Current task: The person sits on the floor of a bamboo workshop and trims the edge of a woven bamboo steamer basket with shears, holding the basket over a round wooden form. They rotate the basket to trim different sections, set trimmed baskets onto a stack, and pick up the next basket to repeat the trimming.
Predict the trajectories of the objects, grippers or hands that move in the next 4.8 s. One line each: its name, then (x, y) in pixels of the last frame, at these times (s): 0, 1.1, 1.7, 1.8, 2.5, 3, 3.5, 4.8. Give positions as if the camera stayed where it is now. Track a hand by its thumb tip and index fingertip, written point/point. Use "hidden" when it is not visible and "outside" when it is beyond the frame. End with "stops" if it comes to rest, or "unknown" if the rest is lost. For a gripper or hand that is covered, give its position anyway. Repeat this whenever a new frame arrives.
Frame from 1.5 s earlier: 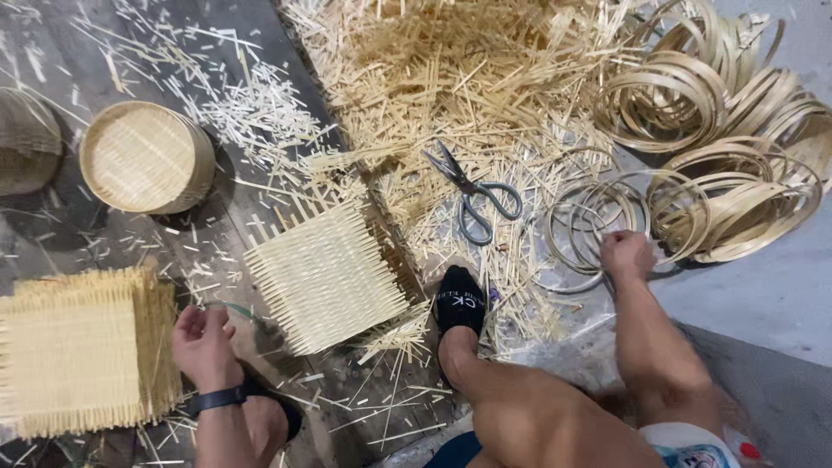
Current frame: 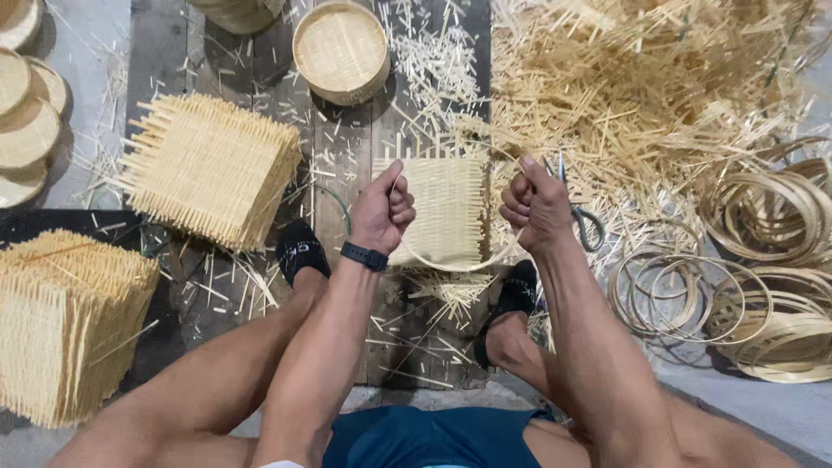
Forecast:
metal shears: (572, 208) (572, 208) (572, 208) (572, 208) (572, 208) (572, 208) (572, 208) (552, 225)
woven bamboo basket mat: (435, 208) (435, 208) (435, 208) (435, 208) (426, 196) (423, 193) (418, 206) (437, 207)
thin bamboo hoop: (458, 205) (418, 215) (419, 214) (419, 214) (427, 214) (429, 217) (424, 231) hidden
left hand: (396, 160)/(398, 183) (374, 213)/(368, 205) (376, 212)/(369, 205) (377, 210)/(370, 204) (413, 177)/(409, 167) (421, 176)/(422, 174) (416, 177)/(414, 186) (441, 249)/(428, 198)
right hand: (526, 154)/(527, 186) (462, 208)/(467, 201) (461, 205)/(466, 197) (462, 207)/(467, 200) (407, 259)/(422, 208) (397, 270)/(395, 223) (436, 180)/(445, 208) (547, 256)/(557, 252)

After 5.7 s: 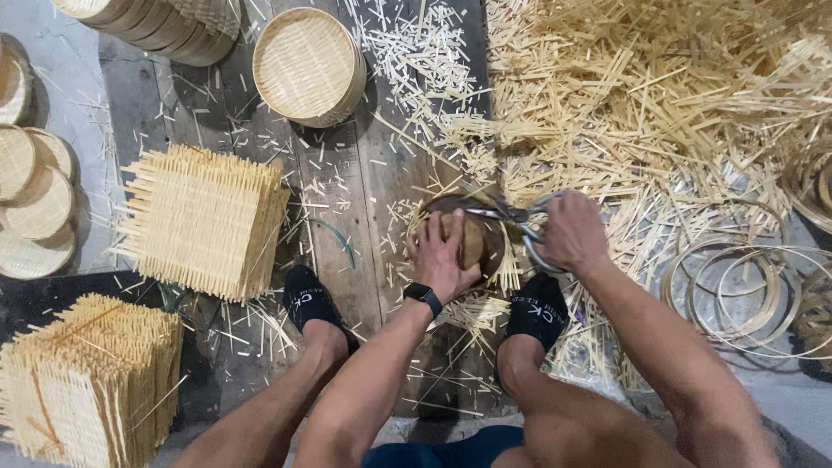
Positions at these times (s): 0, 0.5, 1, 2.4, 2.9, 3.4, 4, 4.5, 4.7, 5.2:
metal shears: (515, 218) (508, 218) (519, 217) (530, 220) (519, 210) (503, 216) (528, 216) (521, 219) (505, 217) (611, 199)
left hand: (478, 271)/(458, 210) (458, 285)/(475, 224) (479, 261)/(445, 214) (478, 269)/(457, 212) (483, 271)/(475, 219) (461, 291)/(484, 240) (474, 274)/(465, 217) (454, 290)/(482, 237) (441, 293)/(483, 247) (431, 213)/(414, 195)
right hand: (536, 230)/(559, 214) (541, 228)/(556, 223) (544, 230)/(560, 222) (548, 228)/(566, 215) (538, 229)/(557, 213) (529, 231)/(553, 223) (546, 223)/(562, 219) (536, 232)/(561, 216) (530, 230)/(543, 213) (591, 230)/(643, 216)

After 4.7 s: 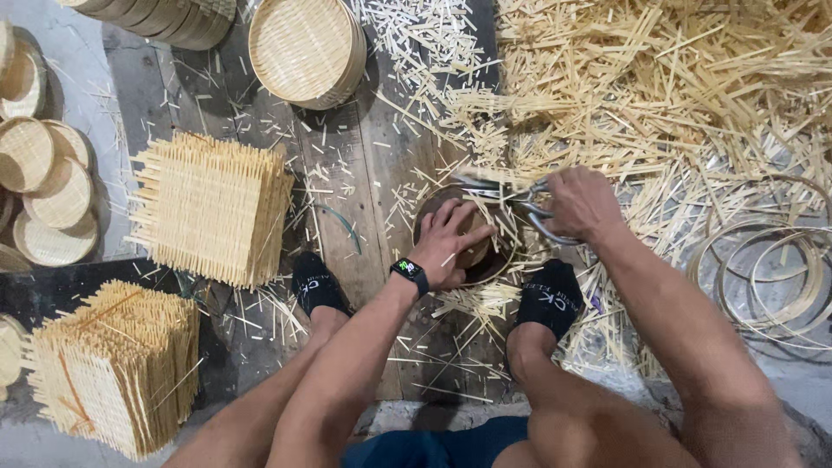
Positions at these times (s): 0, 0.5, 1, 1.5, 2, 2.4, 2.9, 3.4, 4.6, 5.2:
metal shears: (517, 198) (637, 176) (644, 176) stops
round dark wooden form: (465, 234) (466, 234) (474, 241) (472, 236) (475, 220) (465, 217) (495, 234) (528, 274) (541, 268) (545, 274)
woven bamboo basket mat: (465, 234) (466, 232) (477, 239) (473, 236) (475, 220) (465, 218) (467, 213) (423, 201) (407, 100) (297, 26)
left hand: (451, 277)/(495, 230) (440, 194)/(423, 175) (469, 199)/(457, 186) (426, 229)/(419, 225) (429, 235)/(439, 233) (439, 252)/(441, 249) (442, 216)/(445, 199) (472, 239)/(471, 212) (385, 155)/(397, 140) (332, 100)/(336, 81)
right hand: (547, 211)/(561, 192) (614, 209)/(673, 193) (514, 223)/(519, 228) (557, 196)/(560, 194) (528, 239)/(523, 242) (508, 241)/(508, 244) (531, 239)/(506, 229) (571, 273)/(543, 265) (584, 271)/(552, 259) (588, 273)/(557, 265)

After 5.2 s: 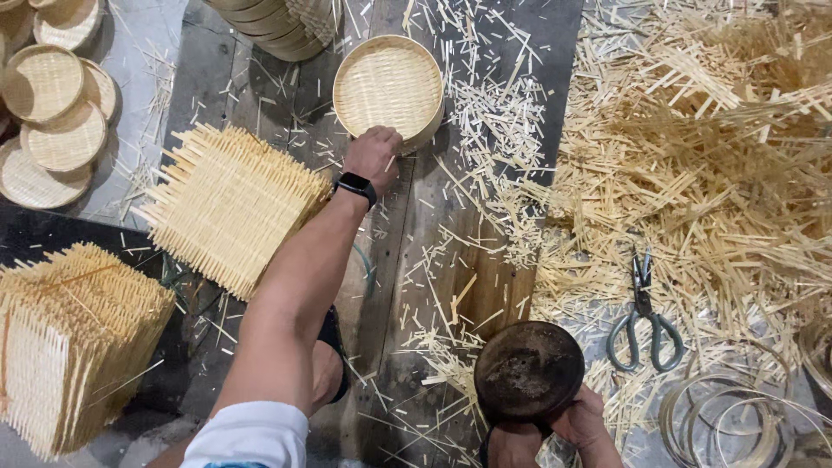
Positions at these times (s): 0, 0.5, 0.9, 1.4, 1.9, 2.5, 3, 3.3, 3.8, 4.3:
round dark wooden form: (529, 372) (496, 303) (495, 295) hidden hidden hidden hidden hidden hidden hidden
woven bamboo basket mat: (387, 88) (389, 112) stops
woven bamboo basket mat: (227, 208) (227, 208) (225, 200) (479, 298) (475, 299) (483, 309) stops
thin bamboo hoop: hidden hidden hidden hidden hidden outside outside outside (640, 406) (523, 370)
left hand: (388, 155)/(398, 141) (337, 190)/(321, 154) (247, 209)/(247, 193) (450, 351)/(484, 337) (426, 274)/(417, 265) (419, 276)/(401, 247) (440, 302)/(435, 279) (493, 337)/(494, 322) (537, 306)/(553, 316) (478, 281)/(470, 304)
right hand: (570, 384)/(541, 366) (517, 315)/(505, 305) (536, 317)/(525, 333) (522, 311)/(524, 311) (513, 306)/(521, 305) outside outside outside outside (621, 304)/(621, 344)

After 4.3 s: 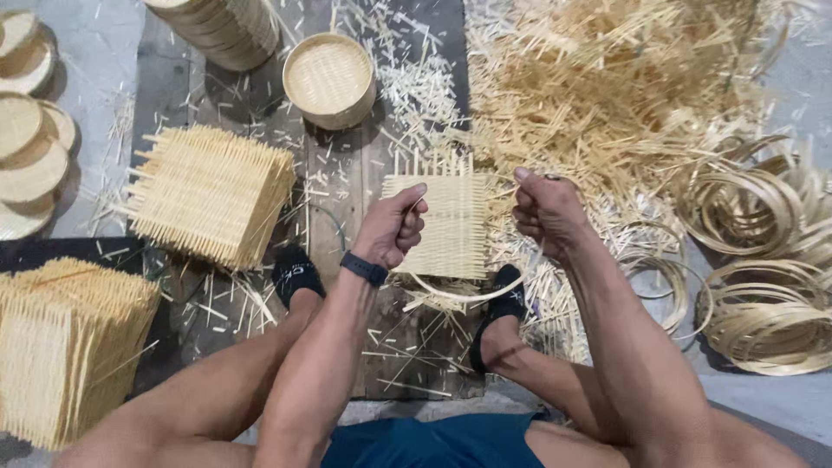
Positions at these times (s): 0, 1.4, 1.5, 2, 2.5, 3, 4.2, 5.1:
metal shears: (561, 223) (561, 223) (561, 223) (561, 223) (561, 223) (561, 223) (561, 223) (494, 244)
thin bamboo hoop: (468, 241) (431, 234) (432, 235) (434, 236) (441, 235) (436, 245) hidden hidden
thin bamboo hoop: hidden (546, 212) (546, 212) (546, 212) (546, 212) (546, 212) (653, 272) (651, 263)
left hand: (421, 187)/(420, 208) (388, 228)/(382, 224) (390, 229)/(384, 226) (392, 231)/(387, 225) (436, 199)/(435, 196) (434, 203)/(431, 209) (462, 252)/(429, 214) (466, 264)/(440, 215)
right hand: (520, 169)/(528, 200) (473, 229)/(478, 226) (474, 229)/(479, 225) (477, 227)/(481, 223) (413, 291)/(414, 249) (448, 201)/(445, 205) (595, 278)/(606, 262) (504, 260)/(524, 251)

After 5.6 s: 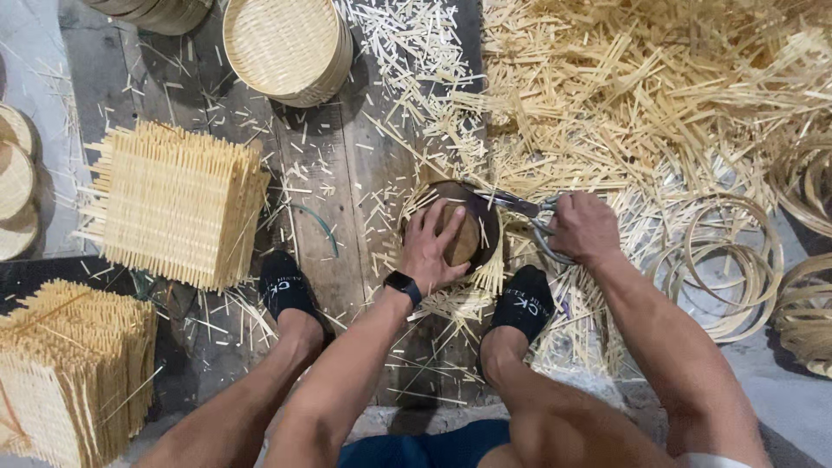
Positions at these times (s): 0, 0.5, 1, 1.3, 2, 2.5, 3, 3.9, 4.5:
metal shears: (530, 212) (533, 214) (518, 206) (525, 204) (527, 208) (518, 207) (512, 205) (518, 207) (602, 189)
round dark wooden form: (450, 227) (450, 225) (456, 228) (456, 232) (452, 230) (450, 233) (453, 231) (454, 235) (465, 240)
left hand: (466, 267)/(463, 208) (473, 258)/(434, 198) (474, 261)/(446, 202) (460, 270)/(460, 204) (472, 260)/(457, 198) (446, 274)/(480, 215) (472, 269)/(464, 201) (460, 278)/(486, 221) (444, 186)/(436, 190)
right hand: (551, 219)/(562, 207) (546, 226)/(564, 211) (533, 225)/(559, 205) (535, 222)/(563, 204) (543, 224)/(564, 208) (529, 223)/(558, 209) (540, 220)/(558, 209) (546, 212)/(558, 210) (515, 229)/(519, 218)

